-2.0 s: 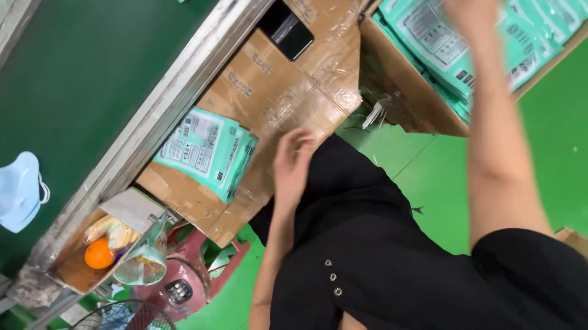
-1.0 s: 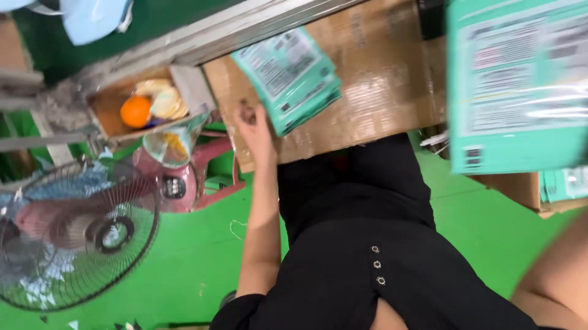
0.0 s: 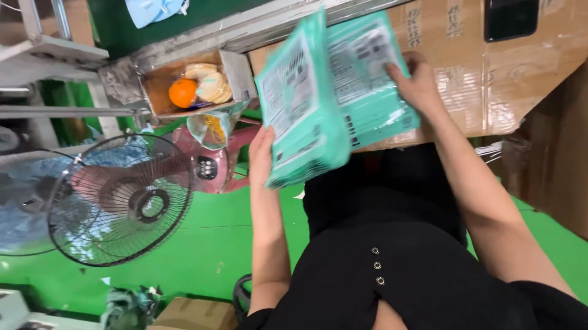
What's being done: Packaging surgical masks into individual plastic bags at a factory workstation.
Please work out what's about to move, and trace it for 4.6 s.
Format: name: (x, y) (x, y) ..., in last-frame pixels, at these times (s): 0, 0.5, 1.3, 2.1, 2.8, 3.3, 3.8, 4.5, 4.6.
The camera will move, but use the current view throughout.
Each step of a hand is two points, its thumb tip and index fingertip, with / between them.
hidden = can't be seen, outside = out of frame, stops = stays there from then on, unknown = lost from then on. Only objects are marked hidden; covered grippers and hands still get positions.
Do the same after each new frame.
thin stack of teal plastic bags: (299, 101) (334, 73) (345, 64) (321, 76) (314, 69) (304, 73) stops
thick stack of teal plastic bags: (367, 81) (371, 97) (358, 95) (337, 111) (330, 102) (318, 111) stops
stack of blue masks: (154, 9) (154, 9) (154, 9) hidden hidden outside (317, 2) (436, 85) (435, 93)
left hand: (272, 127)/(279, 117) (308, 97)/(311, 92) (322, 95)/(312, 81) (304, 88)/(290, 80) (284, 86)/(272, 76) outside unknown
right hand: (394, 65)/(403, 63) (416, 72)/(411, 63) (395, 75)/(397, 57) (362, 64)/(358, 54) (379, 49)/(363, 47) (394, 86)/(387, 80) (417, 48)/(416, 18) (435, 100)/(459, 56) (434, 104)/(458, 68)

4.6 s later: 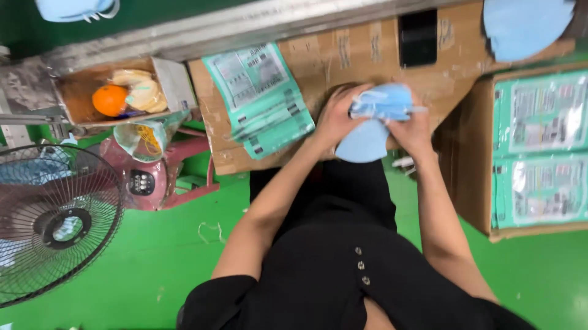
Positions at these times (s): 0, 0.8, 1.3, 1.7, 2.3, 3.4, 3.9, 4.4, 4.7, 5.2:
stack of blue masks: (380, 103) (380, 71) (399, 74) (394, 101) (387, 82) (391, 93) (388, 91) (389, 93) (392, 95) (386, 77)
single blue mask: (362, 144) (340, 169) hidden hidden hidden hidden hidden hidden hidden hidden
left hand: (370, 118)/(366, 82) (364, 91)/(355, 74) (374, 111)/(367, 86) (381, 127)/(365, 73) (382, 102)/(376, 85) (343, 85)/(355, 91) (341, 85)/(350, 81) (347, 88)/(356, 86) (351, 90)/(363, 91) (384, 113)/(377, 76)
right hand: (380, 112)/(399, 80) (346, 156)/(348, 143) (399, 93)/(431, 65) (379, 120)/(432, 62) (401, 97)/(409, 92) (458, 92)/(442, 79) (454, 93)/(438, 80) (446, 93)/(428, 81) (442, 94)/(424, 84) (424, 97)/(403, 78)

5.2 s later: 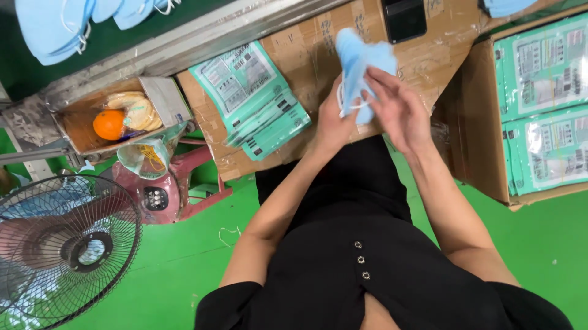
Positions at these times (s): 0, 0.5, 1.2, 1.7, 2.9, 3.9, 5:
stack of blue masks: (363, 72) (371, 96) (374, 76) (336, 65) (356, 101) (318, 108) (349, 87)
teal printed plastic bag: hidden hidden (234, 89) (247, 77) (316, 47) (318, 102) (361, 78)
left hand: (369, 108)/(356, 71) (367, 119)/(341, 70) (256, 106)/(251, 101) (270, 95)/(268, 92) (337, 96)/(328, 84) (299, 104)/(300, 91) (293, 77)/(274, 54)
right hand: (405, 88)/(383, 70) (362, 115)/(384, 73) (386, 80)/(389, 67) (348, 57)/(346, 41) (356, 78)/(401, 38) (351, 108)/(361, 86) (378, 57)/(392, 49)

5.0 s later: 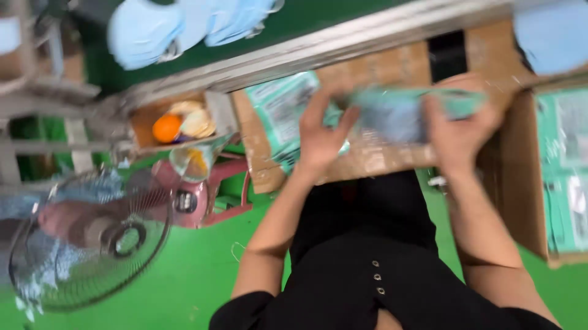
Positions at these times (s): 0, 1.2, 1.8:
stack of blue masks: (231, 18) (411, 129) (425, 113)
left hand: (348, 104)/(335, 84) (407, 152)/(388, 96) (303, 134)/(303, 124)
right hand: (427, 95)/(441, 90) (401, 143)/(439, 95) (448, 112)/(451, 97)

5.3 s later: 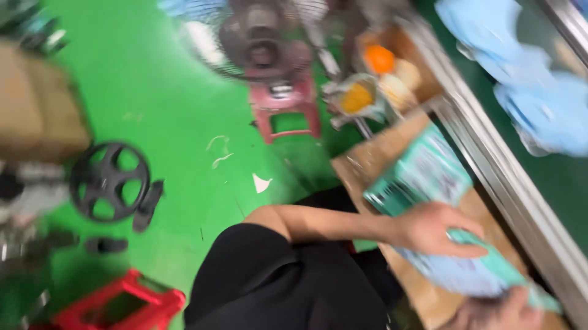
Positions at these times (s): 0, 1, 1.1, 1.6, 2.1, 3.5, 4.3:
teal printed plastic bag: (473, 270) outside hidden hidden hidden hidden hidden
stack of blue masks: (547, 115) (536, 305) (552, 296) (495, 269) (508, 269) (512, 245) (534, 224)
teal printed plastic bag: hidden hidden hidden (454, 148) (454, 148) (534, 201) (516, 219)
left hand: (478, 258)/(479, 248) (508, 266)/(550, 268) (499, 280)/(574, 245) (448, 262)/(498, 240) (468, 250)/(511, 238) (486, 229)/(502, 219) (462, 275)/(469, 271)
right hand: (503, 284)/(513, 283) (503, 265)/(532, 264) (488, 275)/(515, 277) (457, 260)/(516, 272) (476, 276)/(495, 276) (508, 243)/(520, 247) (501, 256)/(501, 250)

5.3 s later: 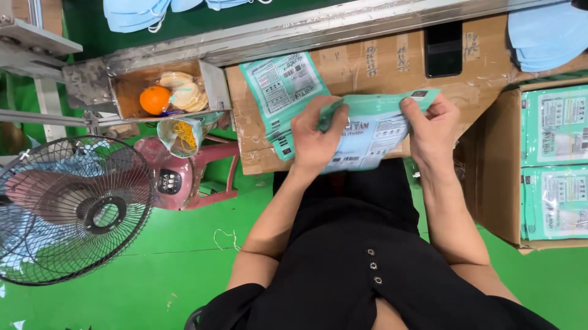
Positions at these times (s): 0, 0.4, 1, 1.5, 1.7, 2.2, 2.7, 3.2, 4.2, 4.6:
stack of blue masks: (363, 142) (381, 46) hidden hidden hidden hidden hidden hidden hidden hidden
teal printed plastic bag: (372, 128) (402, 46) hidden hidden hidden hidden hidden hidden hidden hidden
stack of blue masks: (225, 4) (225, 4) (367, 49) (407, 115) (404, 113) (411, 109) (378, 86) (319, 107) (372, 99) (358, 81)
teal printed plastic bag: hidden hidden hidden (285, 90) (285, 90) (285, 90) (284, 88) (275, 85) (334, 78) (345, 78)
left hand: (346, 110)/(341, 102) (334, 53)/(310, 17) (366, 78)/(383, 57) (396, 138)/(385, 81) (399, 138)/(387, 81) (357, 121)/(361, 97) (302, 117)/(301, 115) (309, 107)/(305, 93) (351, 123)/(346, 112) (368, 134)/(364, 117)
right hand: (408, 100)/(411, 97) (424, 39)/(435, 38) (405, 73)/(425, 31) (400, 131)/(422, 86) (390, 134)/(423, 85) (422, 113)/(432, 96) (402, 81)/(404, 61) (337, 92)/(337, 81) (373, 92)/(418, 62) (368, 109)/(363, 106)

